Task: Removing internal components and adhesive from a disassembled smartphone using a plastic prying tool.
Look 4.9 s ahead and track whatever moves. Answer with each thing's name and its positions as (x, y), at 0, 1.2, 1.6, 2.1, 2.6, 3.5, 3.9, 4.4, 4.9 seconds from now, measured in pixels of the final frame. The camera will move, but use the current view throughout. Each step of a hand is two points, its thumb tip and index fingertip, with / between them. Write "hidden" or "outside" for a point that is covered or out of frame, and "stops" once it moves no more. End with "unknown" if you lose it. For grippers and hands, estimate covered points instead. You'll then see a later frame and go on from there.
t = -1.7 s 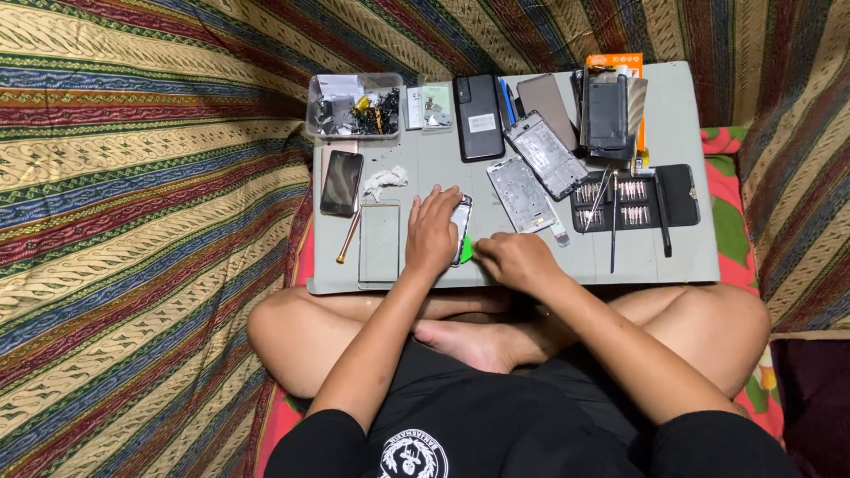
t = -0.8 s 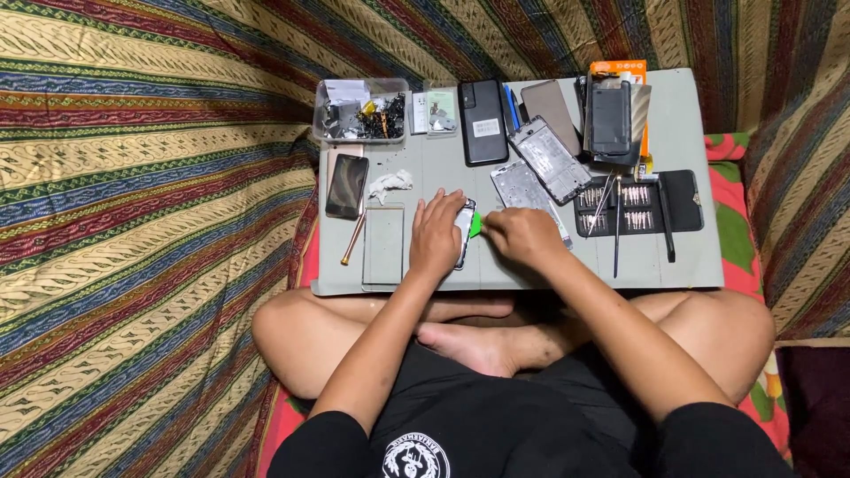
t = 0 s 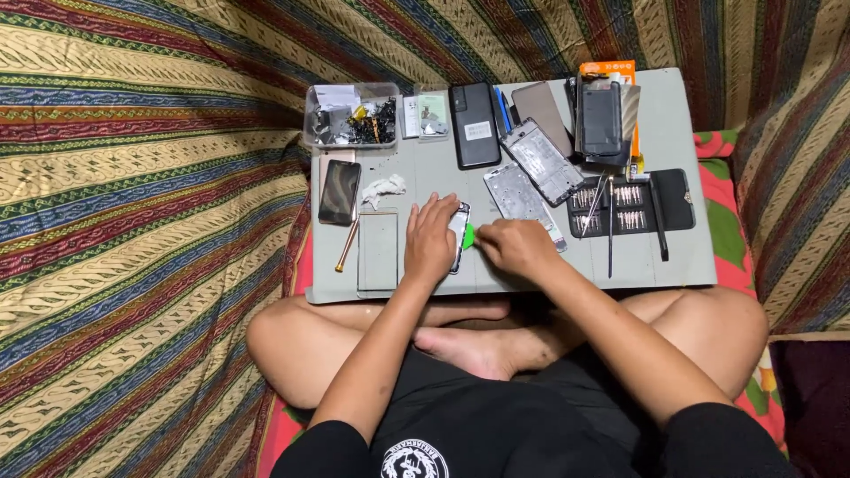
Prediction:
green plastic prying tool: (470, 236) (468, 248) (472, 223) (470, 235) (468, 254) (481, 236) (494, 238) (474, 241) (486, 253)
left hand: (443, 229)/(458, 205) (443, 231)/(458, 205) (443, 230)/(458, 204) (443, 230)/(458, 205) (443, 230)/(458, 206) (453, 248)/(464, 209) (463, 257)/(476, 221) (455, 267)/(465, 211) (455, 269)/(465, 212)
right hand: (484, 243)/(483, 241) (481, 256)/(480, 254) (485, 227)/(483, 223) (483, 242)/(483, 237) (479, 259)/(481, 257) (477, 242)/(472, 240) (484, 238)/(487, 234) (468, 244)/(465, 232) (474, 247)/(469, 244)

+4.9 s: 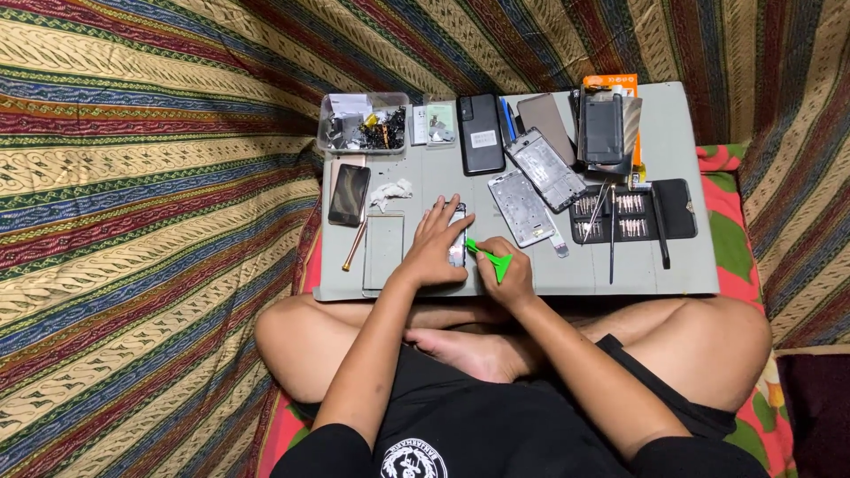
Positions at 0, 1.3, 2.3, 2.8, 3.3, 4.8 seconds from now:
green plastic prying tool: (491, 258) (478, 261) (472, 252) stops
left hand: (460, 272)/(472, 217) (459, 273)/(461, 201) (462, 260)/(450, 194) stops
right hand: (479, 251)/(475, 248) (467, 256)/(465, 247) (458, 235)/(464, 239) stops

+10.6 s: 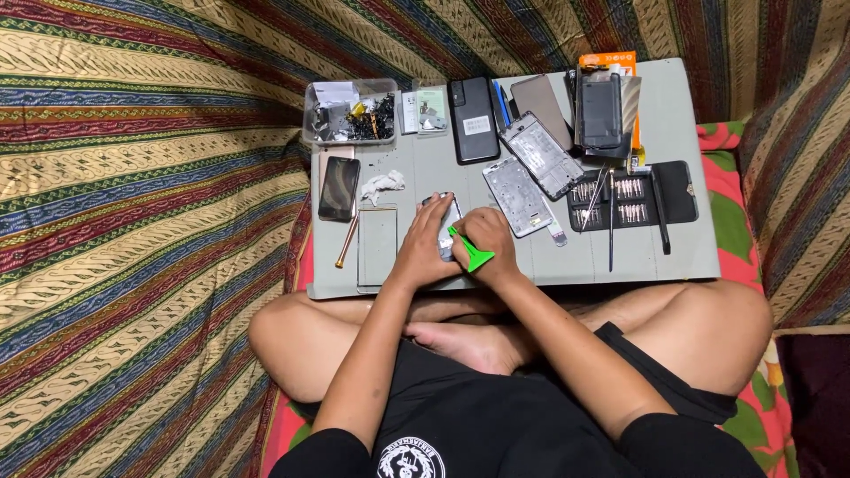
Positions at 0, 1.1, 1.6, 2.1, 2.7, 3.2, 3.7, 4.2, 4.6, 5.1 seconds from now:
green plastic prying tool: (470, 250) (473, 248) (472, 248) (472, 248) (468, 248) (498, 245) (492, 250) (480, 245) (466, 216) (450, 222)
left hand: (462, 264)/(451, 195) (467, 253)/(447, 193) (465, 267)/(453, 196) (463, 267)/(453, 197) (464, 267)/(452, 197) (417, 226)/(429, 203) (424, 220)/(421, 196) (440, 221)/(427, 208) (434, 224)/(433, 207) (427, 223)/(436, 207)
right hand: (454, 232)/(459, 234) (456, 232)/(461, 234) (455, 230)/(461, 232) (453, 231)/(460, 233) (450, 231)/(457, 232) (481, 217)/(474, 216) (469, 224)/(464, 223) (467, 218)/(467, 228) (477, 225)/(471, 213) (458, 222)/(458, 223)

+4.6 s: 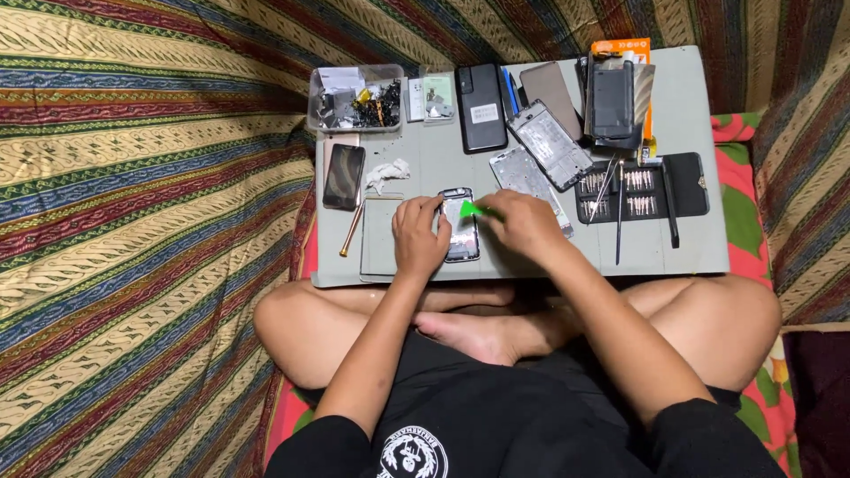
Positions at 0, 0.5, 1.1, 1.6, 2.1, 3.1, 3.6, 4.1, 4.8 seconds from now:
green plastic prying tool: (475, 210) (458, 216) stops
right hand: (486, 219)/(480, 207) (466, 216)/(466, 217) stops

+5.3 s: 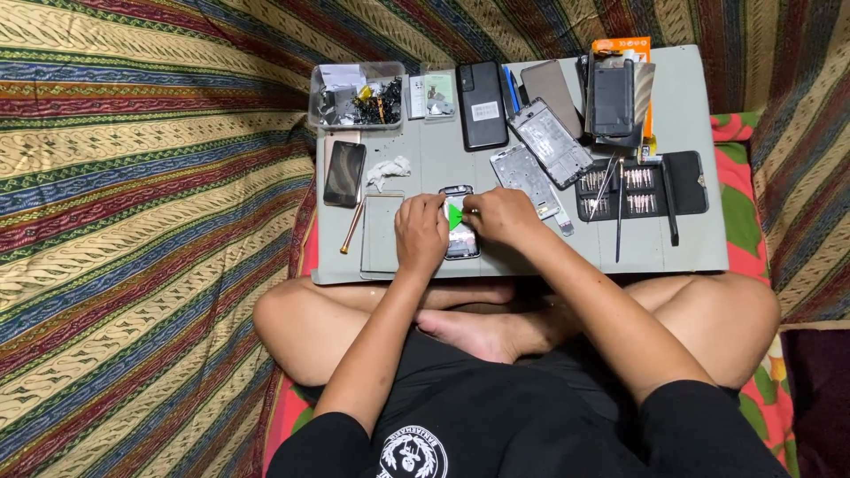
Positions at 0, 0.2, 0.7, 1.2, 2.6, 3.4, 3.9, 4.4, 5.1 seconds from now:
green plastic prying tool: (458, 216) (463, 217) (466, 217) (461, 218) (468, 222) (469, 222) (472, 223) (470, 224) (486, 217)
small opened smartphone with black rim: (458, 223) (459, 223) (459, 222) (458, 223) (472, 222) stops
left hand: (438, 211)/(445, 199) (437, 211)/(445, 198) (438, 210)/(445, 199) (439, 210)/(445, 199) (460, 245)/(461, 196) (462, 244)/(462, 196) (463, 245)/(463, 198) (462, 244)/(467, 206) (468, 232)/(467, 212)
right hand: (474, 217)/(471, 212) (479, 217)/(474, 212) (479, 217)/(476, 213) (475, 219)/(472, 213) (483, 221)/(482, 222) (486, 221)/(483, 223) (494, 225)/(486, 227) (486, 224)/(476, 223) (484, 220)/(502, 185)

